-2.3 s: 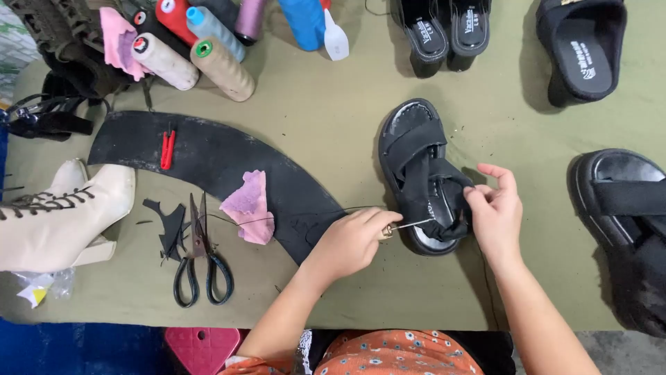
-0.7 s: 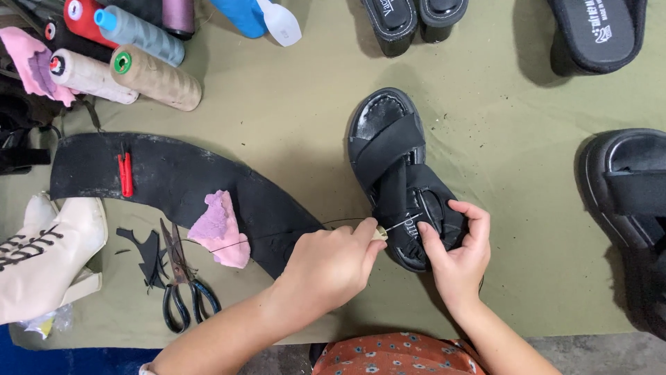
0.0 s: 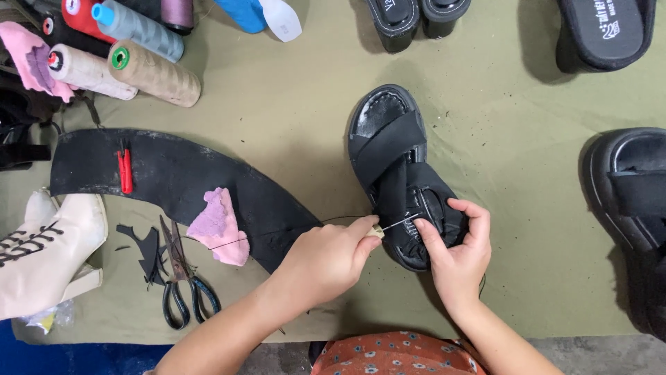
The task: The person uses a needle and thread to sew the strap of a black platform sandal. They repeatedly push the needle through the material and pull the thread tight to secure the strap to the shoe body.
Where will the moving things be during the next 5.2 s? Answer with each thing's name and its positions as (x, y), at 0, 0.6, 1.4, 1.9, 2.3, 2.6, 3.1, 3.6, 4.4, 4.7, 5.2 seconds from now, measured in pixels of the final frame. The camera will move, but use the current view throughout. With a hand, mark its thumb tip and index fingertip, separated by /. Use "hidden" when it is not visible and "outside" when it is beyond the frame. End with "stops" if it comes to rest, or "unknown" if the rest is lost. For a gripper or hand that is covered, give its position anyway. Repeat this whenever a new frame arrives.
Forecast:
left hand: (374, 239)/(374, 221) (371, 233)/(376, 224) (376, 241)/(374, 223) (390, 244)/(367, 245) (387, 243)/(361, 240) (392, 245)/(365, 230) (387, 245)/(361, 241) (382, 253)/(375, 221) (381, 252)/(375, 221) (380, 247)/(359, 247) (386, 239)/(362, 234)
right hand: (422, 222)/(451, 205) (419, 223)/(451, 206) (419, 229)/(453, 208) (419, 249)/(431, 231) (409, 254)/(415, 242) (407, 260)/(431, 236) (440, 219)/(459, 198) (417, 223)/(448, 202) (415, 223)/(454, 201) (421, 222)/(447, 212) (409, 245)/(419, 233)

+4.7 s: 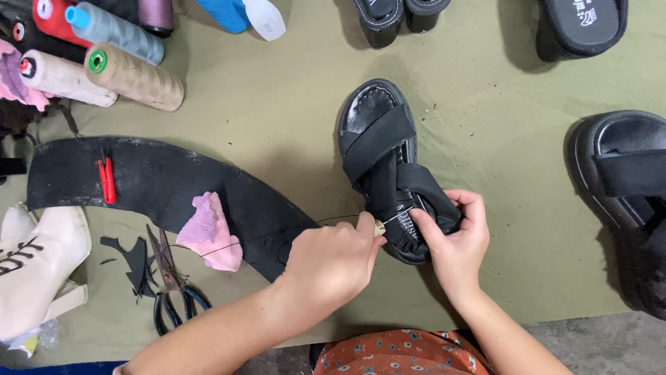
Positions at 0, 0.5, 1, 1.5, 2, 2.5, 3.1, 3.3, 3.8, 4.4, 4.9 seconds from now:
black platform sandal: (390, 170) (394, 169) (396, 152) (393, 155) (397, 151) (397, 153) (411, 150) (410, 148) (425, 148) (373, 174) (374, 162)
wooden-handled sewing awl: (379, 227) (381, 218) (384, 210) (384, 206) (388, 212) (389, 216) (398, 206) (396, 203) (401, 207) (368, 220) (365, 215)
left hand: (378, 238)/(356, 239) (383, 230)/(359, 227) (392, 215)/(367, 224) (388, 214)/(364, 206) (392, 219)/(370, 217) (396, 221)/(373, 227) (399, 216)/(376, 202) (408, 205)/(380, 219) (406, 215)/(384, 204) (368, 234)/(358, 205) (372, 225)/(351, 223)
right hand: (417, 211)/(442, 200) (406, 235)/(416, 222) (410, 221)/(414, 209) (407, 220)/(410, 212) (409, 221)/(409, 211) (414, 224)/(409, 214) (410, 220)/(411, 214) (416, 220)/(413, 215) (415, 220)/(418, 215) (397, 244)/(418, 212) (377, 230)/(417, 201)

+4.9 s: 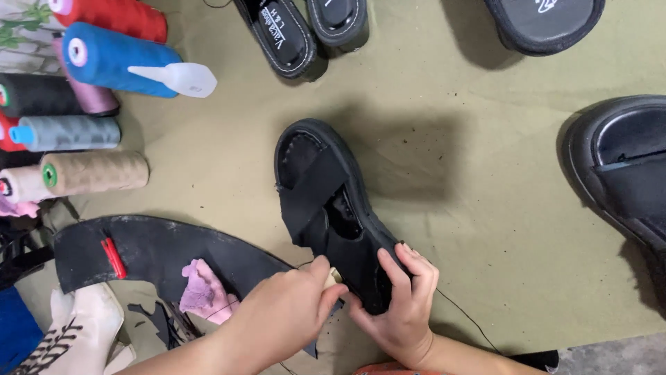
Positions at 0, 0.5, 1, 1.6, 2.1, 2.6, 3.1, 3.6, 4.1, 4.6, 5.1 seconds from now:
black platform sandal: (333, 214) (329, 208) (332, 208) (335, 203) (333, 203) (334, 203) (322, 236) (303, 267) (285, 290) (286, 289) (317, 275)
wooden-handled sewing awl: (332, 278) (333, 276) (336, 279) (342, 279) (341, 277) (357, 266) (324, 302) (353, 288) (349, 292) (345, 296) (342, 300)
black sewing thread: (465, 315) (465, 315) (465, 315) (465, 315) (465, 315) (465, 315) (465, 315) (465, 315) (465, 315) (465, 315) (477, 297)
left hand: (340, 289)/(317, 291) (345, 283)/(322, 288) (345, 284)/(324, 268) (346, 279)/(322, 276) (318, 268)/(318, 274) (360, 272)/(343, 261) (332, 307)/(325, 290) (325, 314)/(317, 313) (317, 319)/(306, 325) stops
right hand: (352, 287)/(385, 255) (351, 286)/(380, 254) (351, 284)/(380, 254) (350, 280)/(382, 253) (351, 281)/(382, 254) (362, 272)/(381, 253) (369, 302)/(390, 247) (333, 339)/(344, 288) (315, 364)/(311, 326) (315, 365)/(310, 329) (361, 341)/(380, 354)

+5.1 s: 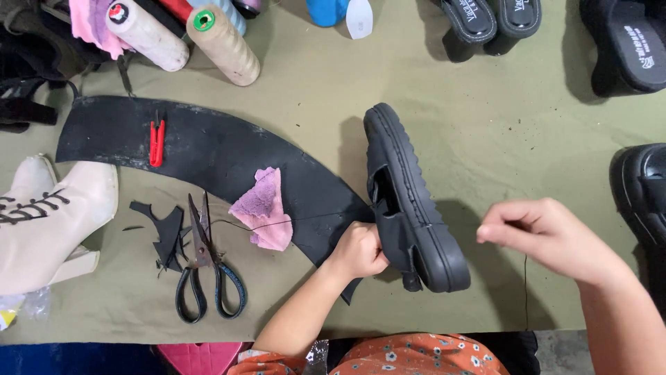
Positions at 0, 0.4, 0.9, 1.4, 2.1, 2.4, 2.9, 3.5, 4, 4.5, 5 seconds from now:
black platform sandal: (408, 200) (424, 200) (423, 200) (426, 198) stops
wooden-handled sewing awl: (425, 226) (449, 238) (454, 227) (457, 231) (461, 230) (461, 229) (457, 230) (456, 229) (458, 229) stops
black sewing thread: (523, 260) (470, 172) (512, 162) (474, 213) (486, 225) (505, 196) (494, 246) (493, 228) (482, 215) (472, 222) (474, 223)
left hand: (387, 243)/(376, 247) (396, 249)/(391, 247) (402, 248)/(394, 249) (412, 247)/(403, 246) stops
right hand: (481, 232)/(487, 251) (541, 160)/(528, 186) (553, 130)/(535, 128) (505, 209)/(476, 201) (505, 224)/(493, 230) (568, 193)/(563, 213) (483, 231)/(454, 192) (520, 182)/(511, 193) (508, 185)/(495, 190) (481, 230)/(488, 215) (486, 237)/(488, 222)

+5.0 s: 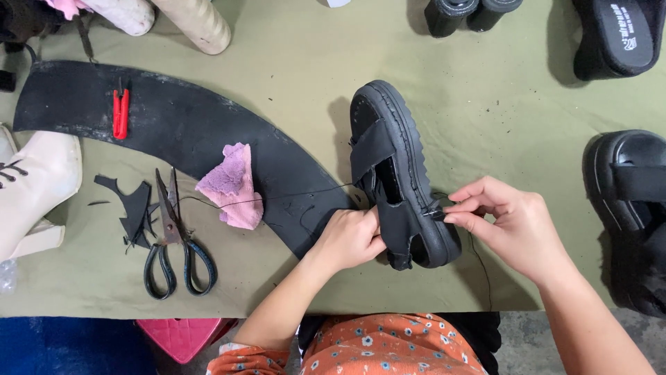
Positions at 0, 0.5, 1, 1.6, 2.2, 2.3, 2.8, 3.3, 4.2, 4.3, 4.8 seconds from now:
right hand: (450, 219)/(453, 205) (451, 215)/(456, 202) (448, 220)/(454, 207) (451, 216)/(458, 207) (454, 210)/(461, 201) (453, 207)/(459, 201) (461, 202)/(474, 197) (446, 216)/(456, 209) (451, 214)/(458, 208) (451, 214)/(458, 208) (466, 211)/(474, 201)

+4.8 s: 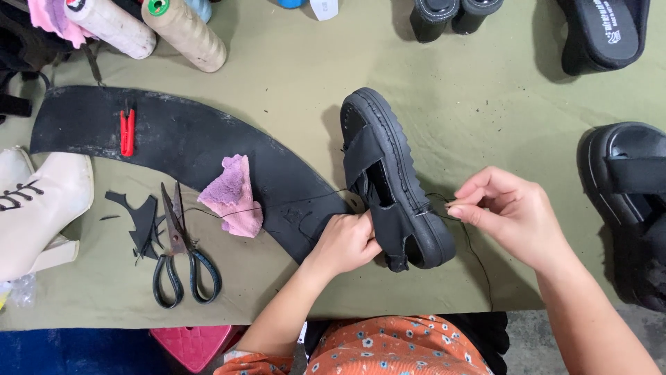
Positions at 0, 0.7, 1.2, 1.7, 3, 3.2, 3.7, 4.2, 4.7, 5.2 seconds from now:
black platform sandal: (391, 180) (393, 180) (409, 166) (411, 165) (405, 190) (406, 187) (408, 183) (406, 175) (399, 169) (399, 168)
wooden-handled sewing awl: (421, 213) (424, 211) (412, 215) (424, 203) (407, 229) (404, 229) (407, 232) (394, 236) (416, 234) (404, 247)
black sewing thread: (447, 206) (441, 204) (499, 300) (499, 300) (364, 220) (361, 214) (368, 218) (353, 207) (359, 209) (346, 212)
left hand: (376, 233)/(366, 233) (380, 233)/(373, 232) (426, 218)/(417, 212) (440, 201)/(424, 212) (419, 236)/(414, 221) (412, 233)/(414, 218) (419, 231)/(423, 246) (409, 231)/(419, 201) (434, 237)/(417, 205) (414, 255)/(411, 212)
right hand: (455, 211)/(462, 201) (447, 211)/(442, 203) (444, 233)/(471, 180) (456, 187)/(473, 179) (441, 213)/(466, 201) (445, 211)/(467, 199) (450, 203)/(465, 187) (449, 196)/(463, 181) (457, 187)/(467, 179) (457, 179)/(460, 172)

